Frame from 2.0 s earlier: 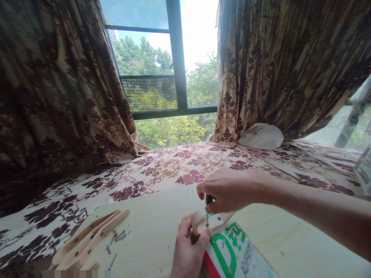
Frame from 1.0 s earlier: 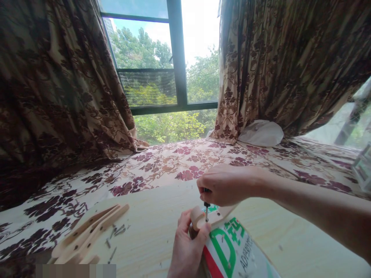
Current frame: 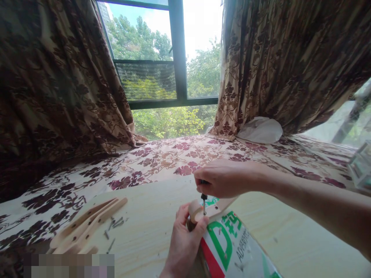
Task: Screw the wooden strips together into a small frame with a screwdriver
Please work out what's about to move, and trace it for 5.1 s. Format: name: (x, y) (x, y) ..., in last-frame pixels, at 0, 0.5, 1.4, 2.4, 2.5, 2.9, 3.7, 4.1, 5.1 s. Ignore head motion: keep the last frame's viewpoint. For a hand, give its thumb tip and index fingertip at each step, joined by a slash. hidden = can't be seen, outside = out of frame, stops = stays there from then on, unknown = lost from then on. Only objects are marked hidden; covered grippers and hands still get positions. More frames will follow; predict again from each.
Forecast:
right hand: (203, 186)/(205, 190) (206, 189)/(213, 193) (213, 194)/(215, 202) (211, 197)/(211, 203) (211, 194)/(208, 198) (214, 195)/(211, 201) (209, 191)/(211, 195) (211, 196)/(214, 202) (210, 199)/(210, 201)

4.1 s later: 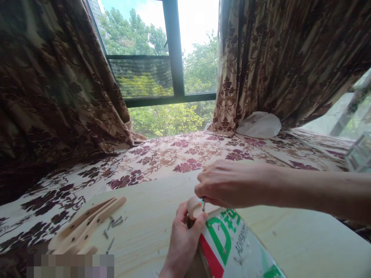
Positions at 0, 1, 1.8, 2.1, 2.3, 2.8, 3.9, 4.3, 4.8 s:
right hand: (208, 193)/(212, 199) (208, 197)/(208, 199) (205, 189)/(209, 192) (208, 198)/(209, 199) (204, 191)/(205, 192) (205, 190)/(207, 195) (208, 191)/(209, 197) (208, 193)/(208, 199) (207, 194)/(203, 195)

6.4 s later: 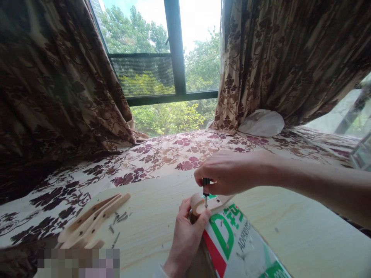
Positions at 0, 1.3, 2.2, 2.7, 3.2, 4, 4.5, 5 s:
curved wooden strip with holes: (212, 204) (212, 205) (203, 209) (208, 207) (208, 207) (201, 213) (210, 208) (210, 207)
right hand: (208, 188)/(205, 188) (207, 187)/(209, 191) (207, 190)/(211, 196) (208, 187)/(212, 193) (206, 189)/(212, 192) (202, 193)/(206, 196) (205, 188)/(206, 188) (198, 181)/(204, 183)

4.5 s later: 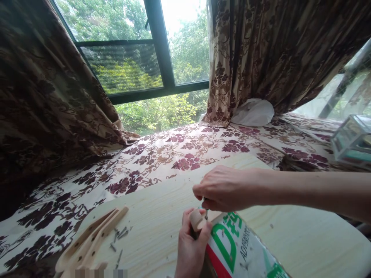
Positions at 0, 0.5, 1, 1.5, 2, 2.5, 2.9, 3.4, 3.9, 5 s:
small black-handled screwdriver: (206, 203) (205, 203) (204, 205) (204, 204) (205, 203) (205, 201) (206, 209) hidden hidden (205, 194)
left hand: (209, 219)/(202, 213) (210, 220)/(202, 214) (209, 220)/(203, 214) (210, 220)/(204, 217) (211, 221)/(205, 220) (210, 219)/(203, 214) (210, 220)/(203, 214) (211, 220)/(205, 222) (210, 220)/(203, 215) (210, 222)/(205, 214)
right hand: (205, 203)/(207, 201) (198, 196)/(204, 196) (193, 197)/(200, 195) (193, 208)/(201, 206) (193, 212)/(201, 207) (194, 192)/(206, 189) (195, 202)/(201, 200) (197, 219)/(202, 217) (197, 210)/(204, 204) (199, 199)/(207, 202)

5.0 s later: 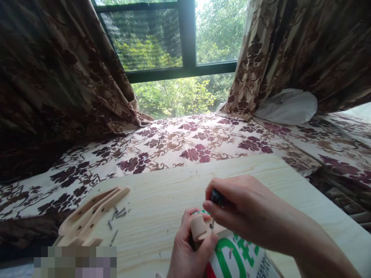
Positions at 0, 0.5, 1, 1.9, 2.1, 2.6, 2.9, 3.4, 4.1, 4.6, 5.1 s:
small black-handled screwdriver: (216, 201) (213, 203) (214, 205) (214, 212) (214, 206) (217, 204) (216, 220) (216, 224) (210, 238) (213, 223) (216, 216)
left hand: (215, 232)/(209, 218) (215, 232)/(210, 220) (218, 237)/(210, 227) (217, 239)/(210, 226) (217, 239)/(209, 225) (217, 236)/(209, 225) (218, 240)/(209, 225) (211, 237)/(200, 213) (211, 234)/(201, 214) stops
right hand: (207, 206)/(217, 212) (204, 205)/(219, 209) (205, 198)/(221, 207) (209, 211)/(218, 220) (206, 201)/(220, 211) (209, 199)/(221, 207) (214, 222)/(215, 220) (215, 220)/(223, 217) (213, 228)/(218, 237) (222, 222)/(217, 222) (218, 219)/(219, 214)

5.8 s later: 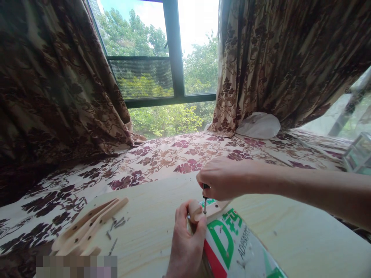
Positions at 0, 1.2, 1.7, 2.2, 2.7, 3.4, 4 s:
right hand: (207, 190)/(209, 189) (200, 190)/(205, 190) (203, 191)/(205, 194) (210, 192)/(209, 197) (208, 187)/(205, 190) (207, 193)/(203, 197) (202, 186)/(203, 188)

